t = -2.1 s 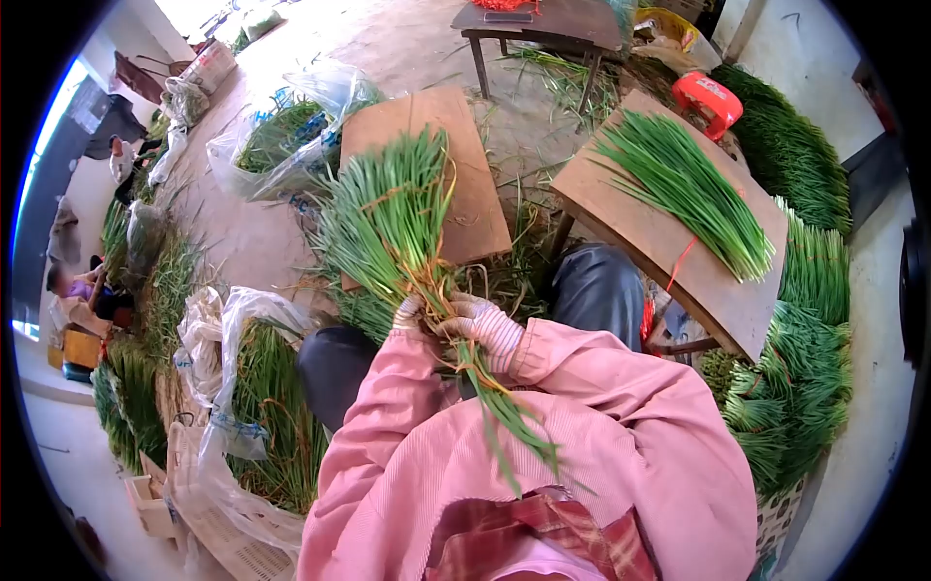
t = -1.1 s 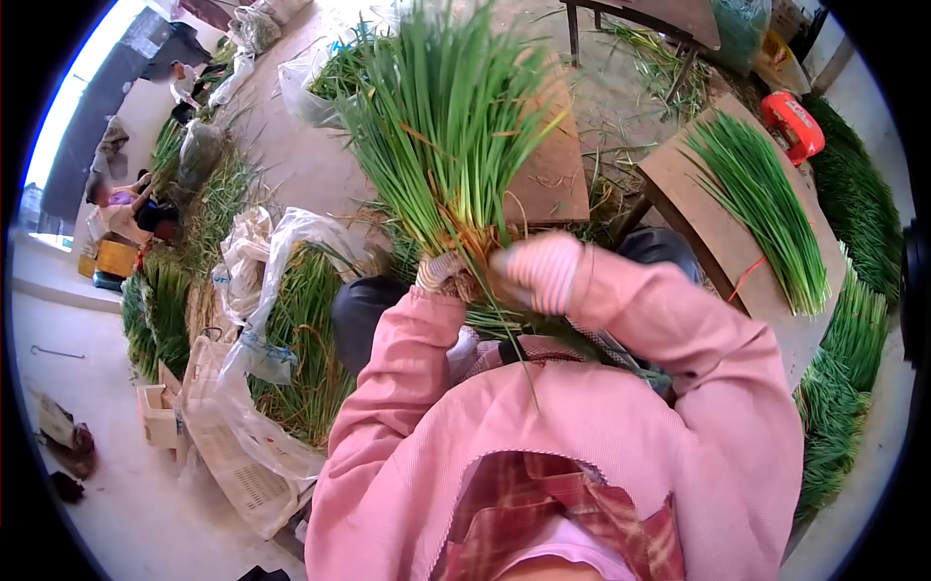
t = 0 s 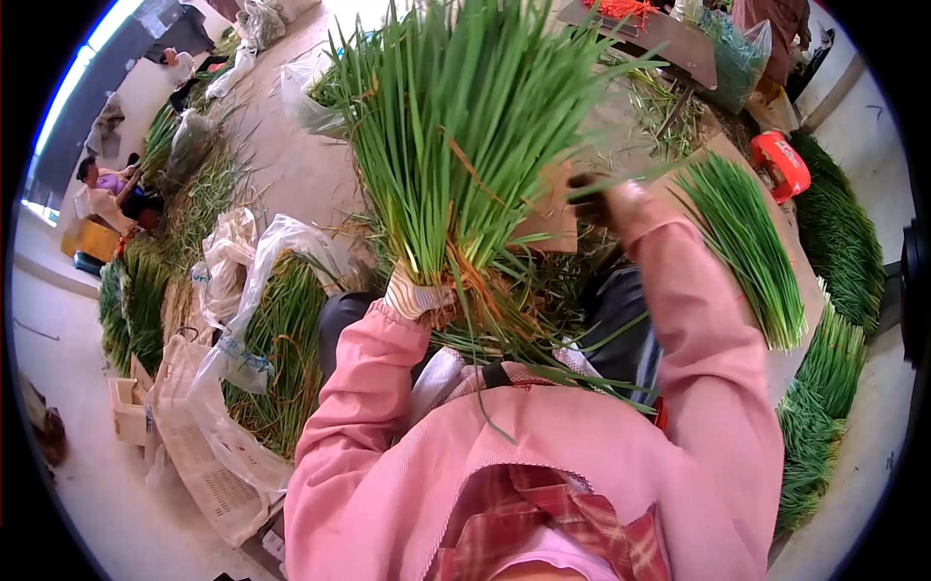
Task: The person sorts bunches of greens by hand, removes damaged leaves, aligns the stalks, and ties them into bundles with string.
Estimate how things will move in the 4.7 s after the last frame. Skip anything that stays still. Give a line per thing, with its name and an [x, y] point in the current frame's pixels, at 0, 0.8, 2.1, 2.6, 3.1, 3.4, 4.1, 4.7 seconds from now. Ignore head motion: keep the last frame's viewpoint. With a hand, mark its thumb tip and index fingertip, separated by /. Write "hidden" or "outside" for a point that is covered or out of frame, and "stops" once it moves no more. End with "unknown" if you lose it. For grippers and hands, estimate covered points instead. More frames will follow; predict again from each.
large bunch of green chives: [454, 145] [554, 201] [470, 68] [464, 85] [433, 92] [410, 115] [281, 89] [368, 97]
left hand: [452, 289]/[449, 238] [439, 238]/[462, 180] [446, 52]/[501, 46] [437, 47]/[481, 14] [436, 46]/[446, 34] [394, 41]/[396, 33] [220, 4]/[217, 3] [281, 9]/[287, 6]
right hand: [580, 176]/[570, 184] [546, 208]/[528, 209] [459, 68]/[483, 2] [450, 101]/[489, 22] [486, 127]/[467, 50] [515, 240]/[485, 163] [555, 244]/[555, 237] [496, 156]/[498, 142]

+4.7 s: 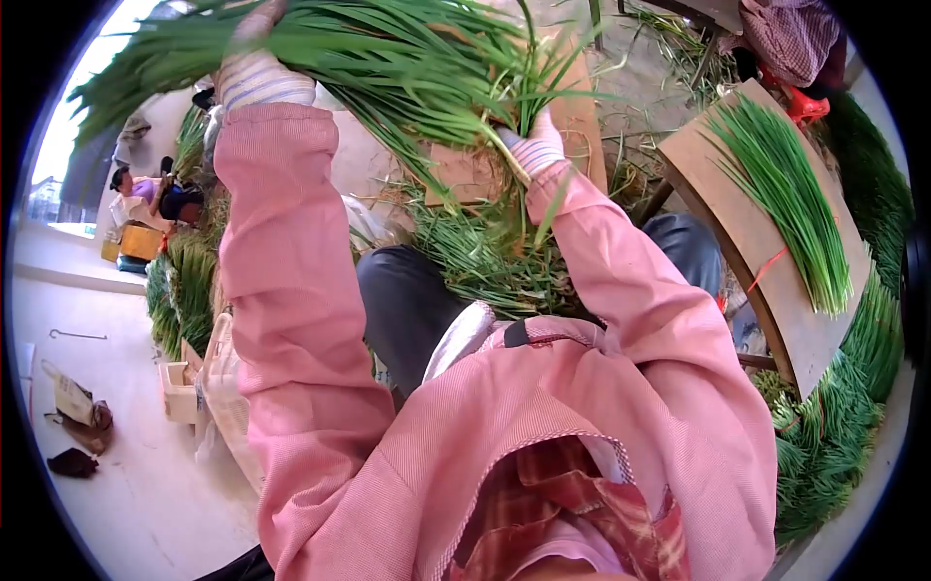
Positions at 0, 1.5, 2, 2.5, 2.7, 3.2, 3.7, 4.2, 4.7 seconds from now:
large bunch of green chives: [371, 65] [349, 86] [507, 129] [498, 115] [489, 112] [482, 111] stops
left hand: [263, 5]/[271, 1] [236, 16]/[250, 14] [440, 118]/[447, 116] [437, 102]/[442, 113] [415, 129]/[400, 136] [465, 186]/[447, 172] [544, 206]/[540, 211] [529, 242]/[532, 259] [396, 169]/[411, 159]
right hand: [504, 104]/[507, 92] [544, 272]/[530, 239] [579, 275]/[575, 261] [553, 134]/[552, 95] [560, 141]/[546, 105] [569, 112]/[564, 90] [561, 194]/[563, 176] [602, 166]/[601, 166] [538, 245]/[543, 232]

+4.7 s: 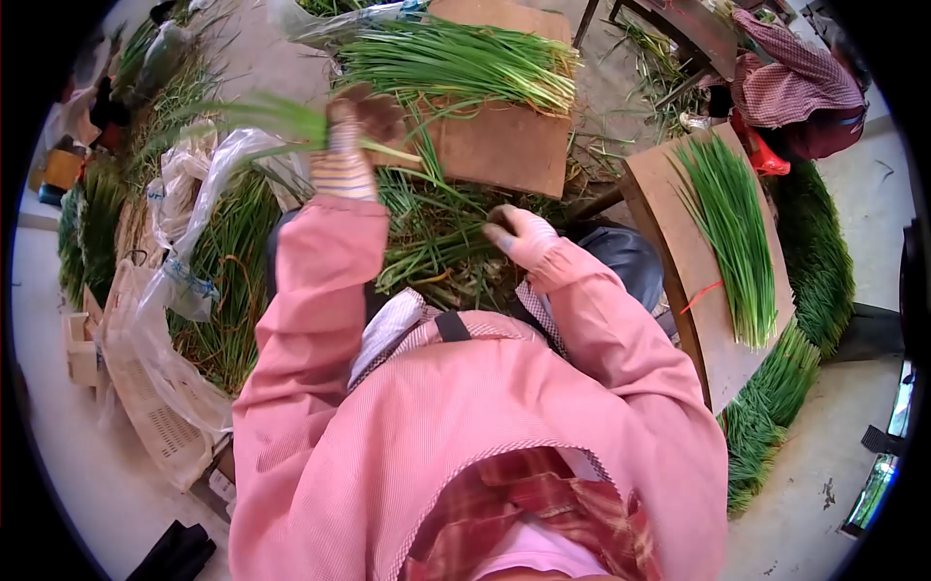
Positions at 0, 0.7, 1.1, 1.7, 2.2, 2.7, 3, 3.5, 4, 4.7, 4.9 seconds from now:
large bunch of green chives: [458, 64] [457, 59] [452, 83] [450, 88] [450, 88] [450, 88] [450, 88] [450, 88] [450, 88] [450, 88] [440, 84]
small handful of cleaned chives: [313, 128] [372, 158] [359, 151] [359, 132] [398, 149] [368, 163] [350, 161] [391, 149] [373, 142] [329, 156] [322, 154]
left hand: [358, 115]/[372, 108] [402, 147]/[404, 141] [404, 158]/[408, 144] [409, 139]/[420, 133] [434, 148]/[437, 149] [402, 159]/[407, 155] [403, 161]/[404, 155] [438, 168]/[432, 172] [402, 155]/[394, 170] [366, 157]/[371, 157] [363, 154]/[368, 153]
right hand: [485, 230]/[490, 217] [537, 102]/[539, 85] [516, 179]/[503, 139] [555, 100]/[558, 97] [501, 215]/[497, 209] [520, 124]/[524, 117] [549, 135]/[555, 132] [513, 186]/[506, 187] [506, 182]/[505, 173] [509, 151]/[515, 135] [516, 119]/[523, 111]

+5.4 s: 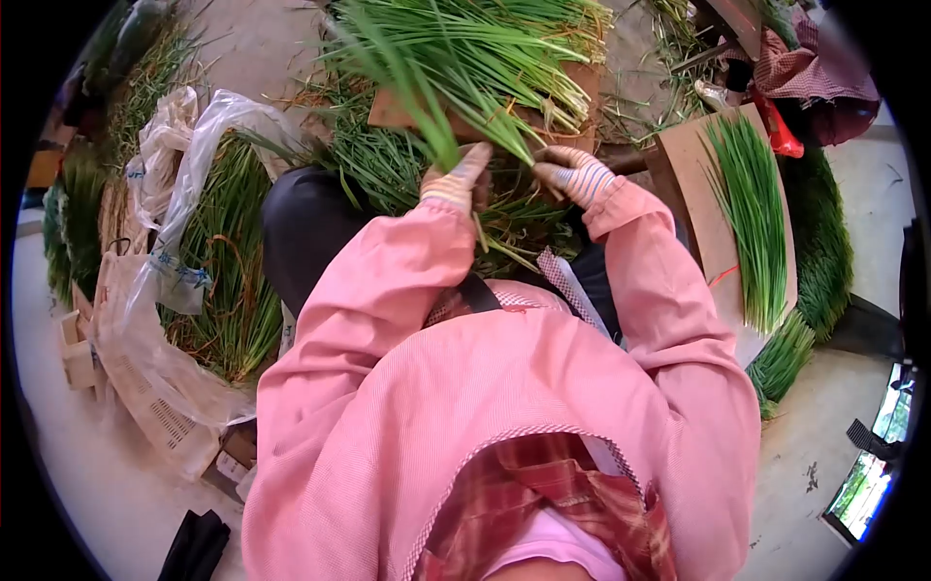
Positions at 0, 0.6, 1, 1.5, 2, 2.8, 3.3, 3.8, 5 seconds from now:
small handful of cleaned chives: [425, 116] [382, 109] [384, 114] [394, 153] [318, 131] [248, 154] [399, 159] [419, 140] [272, 66]
left hand: [487, 147]/[481, 153] [434, 122]/[426, 135] [430, 121]/[416, 135] [437, 154]/[431, 179] [373, 128]/[363, 138] [266, 131]/[281, 119] [451, 175]/[439, 158] [463, 151]/[465, 158] [347, 62]/[338, 59]
right hand: [533, 169]/[529, 162] [498, 192]/[506, 179] [505, 192]/[509, 164] [498, 213]/[487, 217] [521, 215]/[530, 200] [752, 114]/[713, 109] [547, 158]/[540, 150] [530, 214]/[499, 202] [517, 214]/[529, 206]

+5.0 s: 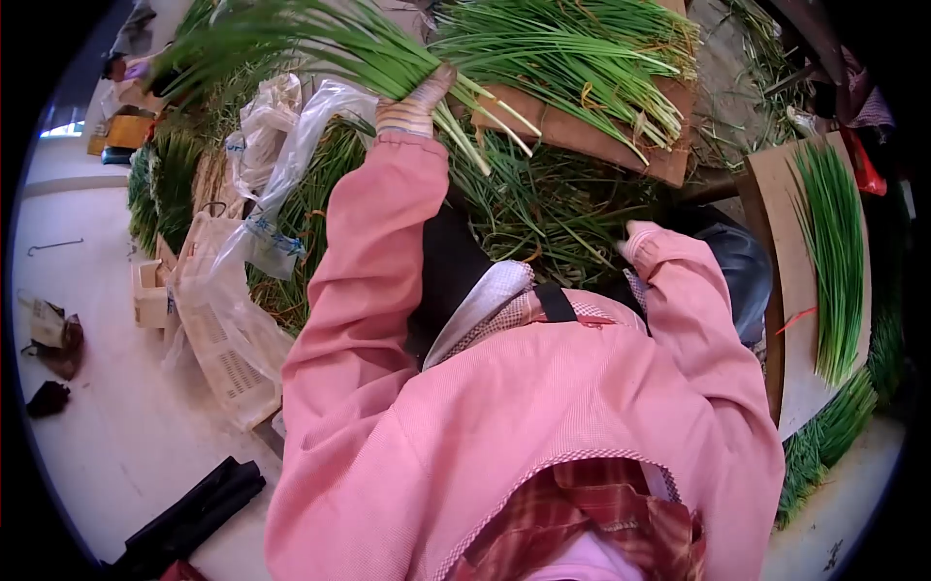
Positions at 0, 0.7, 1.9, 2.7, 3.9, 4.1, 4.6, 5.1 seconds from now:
large bunch of green chives: [567, 61] [567, 61] [567, 61] [567, 61] [567, 61] [567, 61] [567, 61] [566, 19]
small handful of cleaned chives: [378, 61] [534, 141] [557, 116] [376, 61] [517, 100] [511, 107] [280, 114] [424, 130]
left hand: [450, 64]/[441, 60] [581, 177]/[587, 171] [508, 83]/[525, 95] [471, 70]/[470, 63] [577, 143]/[563, 156] [575, 150]/[560, 160] [340, 79]/[346, 95] [491, 136]/[484, 127]
right hand: [609, 226]/[621, 220] [606, 187]/[592, 199] [630, 197]/[621, 200] [679, 115]/[677, 107] [612, 207]/[601, 200] [598, 186]/[593, 180] [624, 207]/[636, 203] [649, 98]/[649, 71]

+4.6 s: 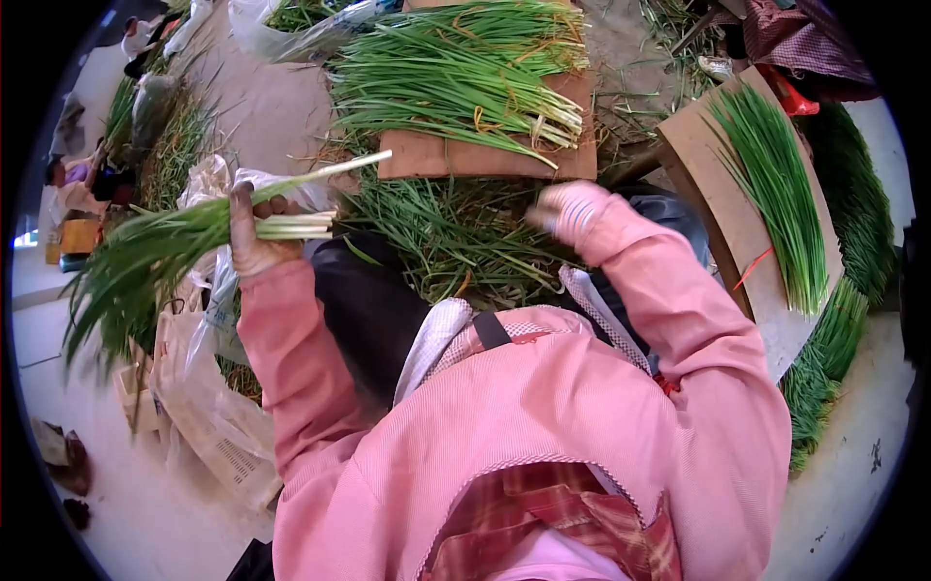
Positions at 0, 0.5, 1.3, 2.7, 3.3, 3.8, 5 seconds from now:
large bunch of green chives: [458, 80] [435, 62] [449, 85] [449, 34] [433, 56] [450, 71] [429, 41]
small handful of cleaned chives: [196, 232] [327, 207] [316, 208] [299, 197] [302, 205] [303, 218] [301, 199]
left hand: [237, 186]/[248, 197] [387, 196]/[381, 186] [374, 201]/[368, 189] [388, 193]/[380, 187] [384, 192]/[379, 185] [369, 197]/[362, 190] [378, 185]/[373, 182]
right hand: [538, 220]/[550, 212] [543, 100]/[538, 73] [566, 151]/[561, 127] [550, 73]/[533, 39] [542, 100]/[530, 96] [540, 81]/[559, 62] [535, 91]/[516, 57]

